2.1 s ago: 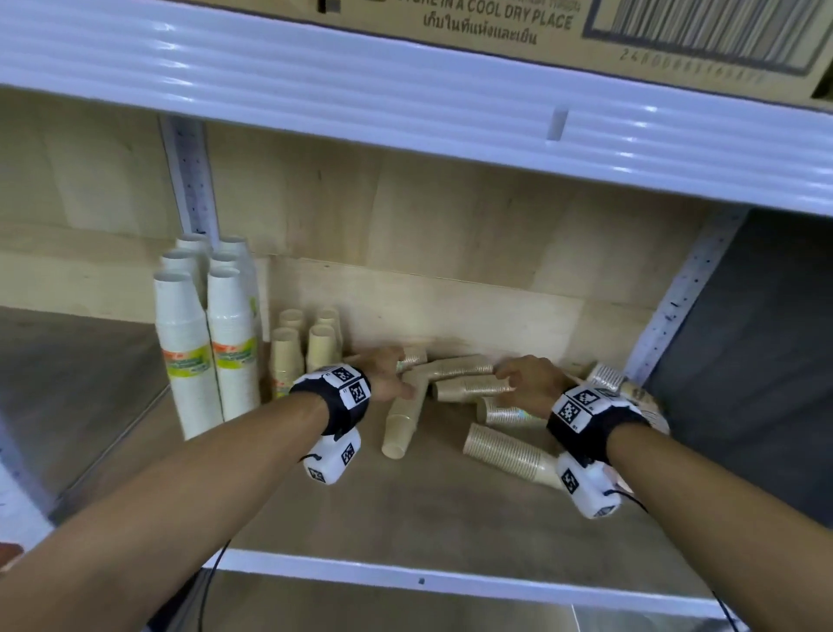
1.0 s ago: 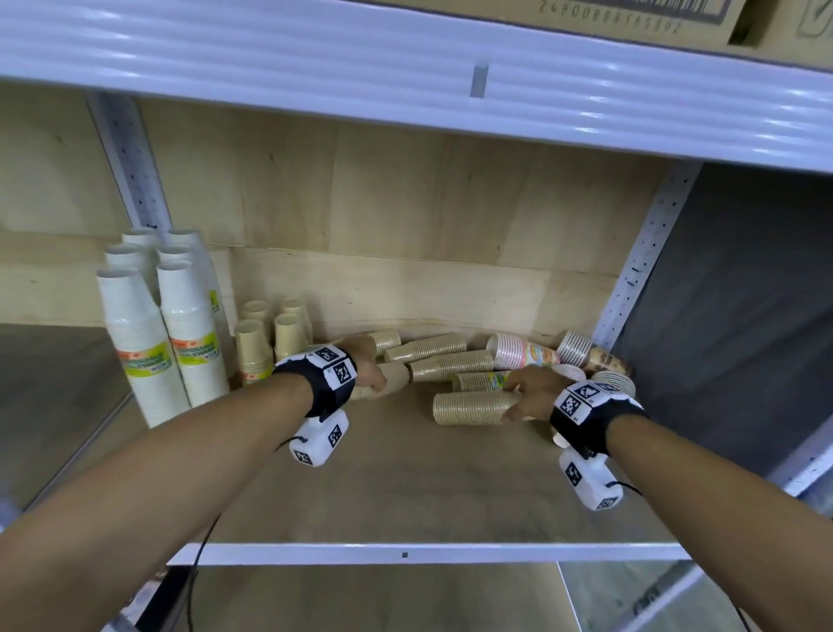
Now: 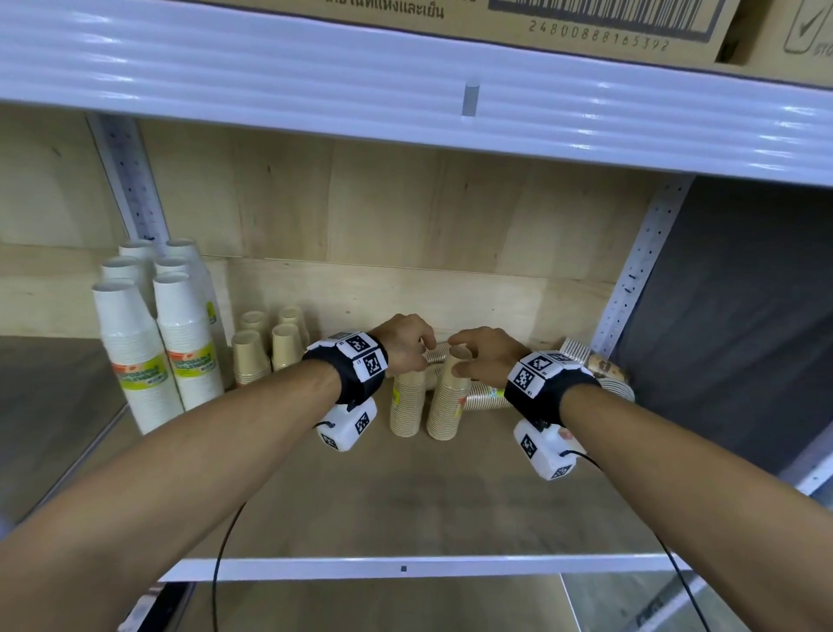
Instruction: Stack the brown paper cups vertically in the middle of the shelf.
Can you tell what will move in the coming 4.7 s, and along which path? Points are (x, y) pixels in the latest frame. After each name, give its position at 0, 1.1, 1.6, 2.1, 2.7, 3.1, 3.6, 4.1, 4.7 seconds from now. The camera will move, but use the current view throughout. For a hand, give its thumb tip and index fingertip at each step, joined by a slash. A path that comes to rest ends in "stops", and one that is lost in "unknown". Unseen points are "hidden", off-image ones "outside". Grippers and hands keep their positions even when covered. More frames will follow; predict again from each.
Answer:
brown paper cup stack: (407, 400) (410, 397) (409, 396) (378, 399) (274, 400) (252, 406) (248, 408) (248, 374) (248, 374)
brown paper cup stack: (449, 396) (445, 397) (445, 398) (421, 401) (317, 401) (292, 399) (287, 396) (290, 362) (290, 362)
left hand: (424, 362)/(433, 345) (424, 355)/(430, 341) (426, 355)/(431, 338) (385, 359)/(392, 351) (277, 364)/(283, 351) (258, 370)/(260, 355) (256, 362)/(258, 353) (335, 317)/(340, 298) (431, 352)/(433, 329)
right hand: (456, 370)/(450, 341) (444, 367)/(445, 347) (442, 366)/(442, 346) (414, 368)/(417, 354) (312, 372)/(316, 356) (287, 373)/(293, 358) (286, 370)/(285, 356) (376, 337)/(374, 318) (489, 375)/(485, 355)

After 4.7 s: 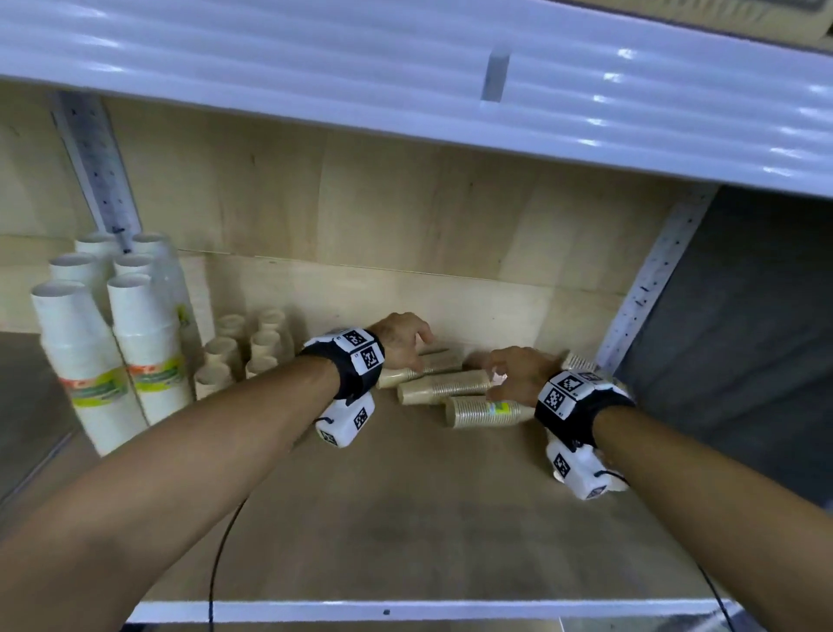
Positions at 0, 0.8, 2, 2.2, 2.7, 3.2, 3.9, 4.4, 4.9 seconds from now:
brown paper cup stack: (444, 387) (455, 384) (429, 398) (436, 411) (437, 412) (438, 409) (437, 412) (380, 425) (252, 459)
brown paper cup stack: (488, 412) (481, 411) (479, 404) (474, 415) (474, 414) (474, 413) (471, 416) (420, 429) (304, 459)
left hand: (426, 367)/(430, 340) (428, 399)/(436, 372) (445, 364)/(452, 346) (457, 376)/(462, 355) (465, 371)/(459, 354) (465, 368)/(458, 354) (459, 374)/(458, 356) (396, 383)/(399, 363) (268, 411)/(271, 386)
right hand: (489, 394)/(485, 371) (506, 426)/(497, 404) (489, 390)/(483, 365) (481, 393)/(472, 361) (481, 373)/(477, 362) (476, 373)/(472, 360) (468, 372)/(471, 361) (416, 381)/(418, 368) (296, 408)/(305, 392)

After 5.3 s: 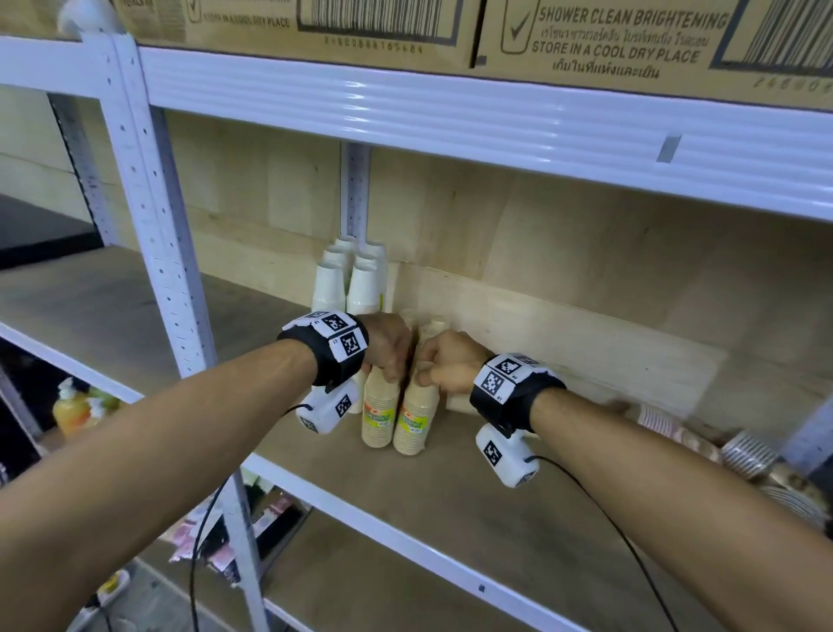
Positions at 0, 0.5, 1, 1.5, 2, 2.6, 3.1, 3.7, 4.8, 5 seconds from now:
brown paper cup stack: (380, 405) (377, 407) (392, 367) stops
brown paper cup stack: (416, 412) (412, 410) (436, 367) stops
brown paper cup stack: hidden hidden (492, 401) (511, 399) (503, 401) (512, 395) (526, 389) (528, 411) stops
brown paper cup stack: hidden hidden (548, 424) (556, 423) (552, 420) (547, 407) (570, 392) (563, 417) stops
left hand: (393, 380)/(395, 364) (386, 363)/(400, 355) (473, 339)/(482, 317) (495, 398)/(494, 366) (482, 415)/(480, 398) (491, 401)/(487, 383) (528, 374)/(530, 349) (547, 381)/(542, 359) (549, 374)/(547, 360) (557, 375)/(547, 357)
right hand: (417, 380)/(424, 374) (409, 366)/(420, 355) (488, 359)/(494, 347) (534, 420)/(538, 401) (534, 442)/(531, 409) (553, 419)/(547, 403) (568, 384)/(574, 355) (557, 396)/(570, 375) (572, 386)/(569, 376) (568, 379)/(579, 373)

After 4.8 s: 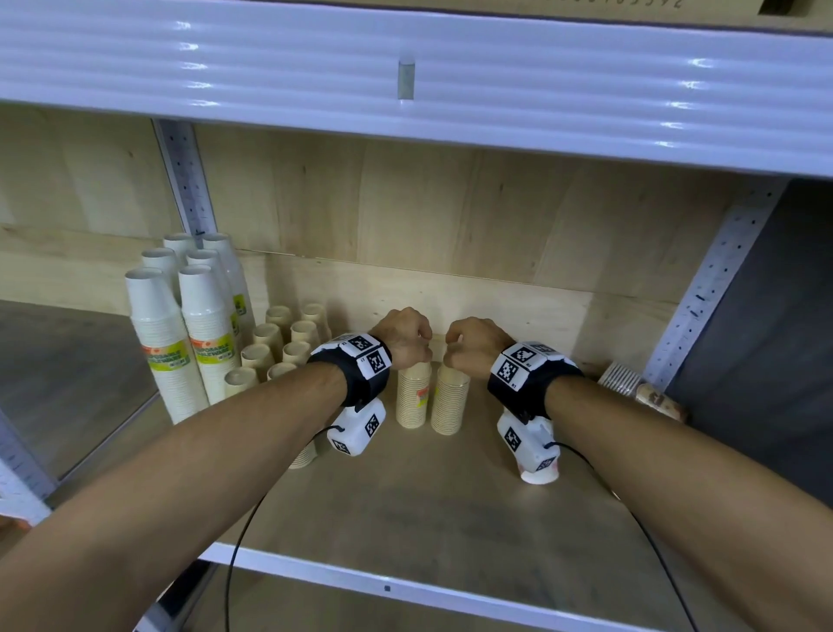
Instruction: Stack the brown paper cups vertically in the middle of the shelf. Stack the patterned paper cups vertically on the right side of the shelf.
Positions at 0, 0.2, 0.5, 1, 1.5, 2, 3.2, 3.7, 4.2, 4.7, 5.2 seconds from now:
brown paper cup stack: (413, 392) (413, 391) (415, 393) (418, 393) (411, 400) (330, 470) (198, 487) (234, 459) stops
brown paper cup stack: (450, 397) (450, 396) (450, 398) (452, 399) (446, 404) (384, 465) (260, 472) (286, 426) stops
pink patterned paper cup stack: (539, 463) (539, 463) (539, 463) (539, 463) (539, 463) (539, 463) (539, 463) (539, 463) (539, 463) (537, 441) (542, 435)
brown patterned paper cup stack: (647, 424) (647, 424) (647, 424) (647, 424) (647, 424) (647, 424) (647, 424) (647, 424) (647, 424) (637, 454) (636, 449)
left hand: (429, 351)/(428, 335) (437, 350)/(427, 332) (435, 352)/(434, 336) (437, 349)/(434, 333) (427, 357)/(431, 346) (353, 407)/(352, 397) (227, 412)/(227, 405) (350, 341)/(350, 335) (517, 378)/(499, 360) (563, 430)/(536, 405) (556, 457)/(540, 391)
right hand: (452, 358)/(450, 348) (447, 352)/(459, 342) (449, 357)/(452, 343) (446, 355)/(458, 341) (445, 361)/(450, 352) (384, 406)/(383, 395) (262, 415)/(273, 399) (371, 373)/(377, 353) (573, 392)/(580, 374) (633, 451)/(669, 416) (627, 476)/(672, 431)

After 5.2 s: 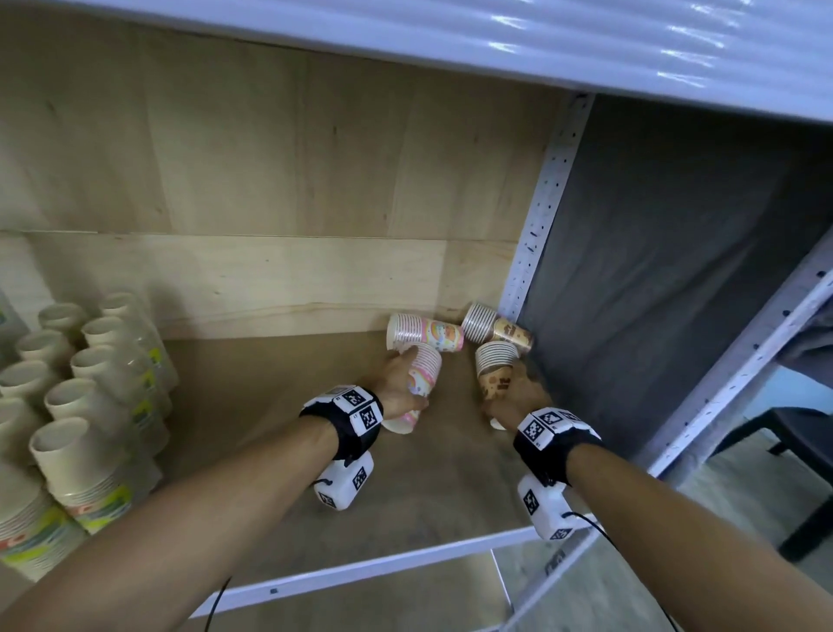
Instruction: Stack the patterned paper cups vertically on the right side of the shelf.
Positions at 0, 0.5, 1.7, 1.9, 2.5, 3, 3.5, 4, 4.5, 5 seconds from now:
pink patterned paper cup stack: (414, 388) (409, 376) (242, 408) (210, 414) (207, 373) stops
brown patterned paper cup stack: (496, 379) (489, 368) (277, 396) (265, 398) (296, 402) stops
pink patterned paper cup stack: (424, 334) (424, 334) (424, 334) (424, 334) (424, 334) (424, 334) (441, 333) (440, 339) (425, 321) (416, 340)
brown patterned paper cup stack: (496, 328) (496, 328) (496, 328) (496, 328) (496, 328) (496, 328) (491, 314) (489, 320) (484, 318) (472, 349)
left hand: (430, 405)/(409, 345) (405, 399)/(394, 347) unknown
right hand: (492, 405)/(522, 356) (487, 380)/(512, 348) (273, 360)/(279, 341) (262, 367)/(265, 360) (299, 367)/(302, 308) (451, 331)/(465, 298) (491, 338)/(500, 312) (498, 349)/(505, 316) (495, 332)/(499, 311) (464, 322)/(474, 322)

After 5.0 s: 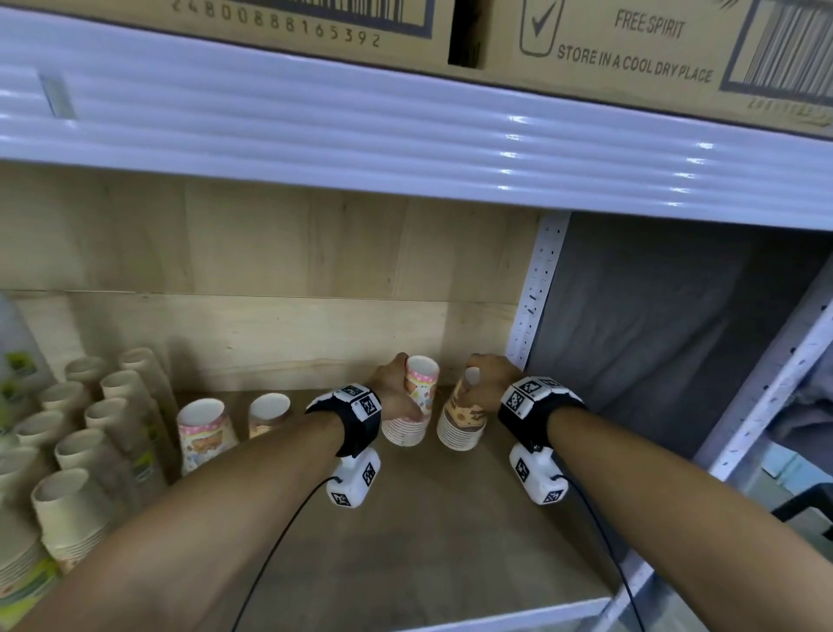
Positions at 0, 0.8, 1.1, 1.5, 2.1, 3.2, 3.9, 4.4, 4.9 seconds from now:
pink patterned paper cup stack: (206, 433) (206, 433) (206, 433) (206, 433) (206, 433) (206, 433) (206, 433) (213, 443) (221, 454)
brown patterned paper cup stack: (269, 416) (269, 416) (269, 416) (269, 416) (269, 416) (269, 416) (269, 416) (274, 448) (284, 438)
pink patterned paper cup stack: (413, 400) (407, 423) (407, 425) (407, 423) (394, 383) (393, 375) (391, 371) stops
brown patterned paper cup stack: (463, 412) (456, 435) (454, 435) (451, 429) (443, 379) (431, 365) (421, 376) stops
left hand: (426, 418)/(414, 374) (419, 409)/(416, 361) (406, 402)/(428, 374) (412, 400)/(429, 374) (409, 361)/(405, 338) (410, 347)/(400, 320) (279, 359)/(279, 337) unknown
right hand: (461, 383)/(471, 383) (440, 388)/(458, 382) (429, 389)/(458, 373) (434, 393)/(455, 377) (439, 359)/(436, 347) (423, 352)/(421, 345) (297, 366)/(307, 344) (254, 429)/(251, 398) (272, 414)/(269, 408)

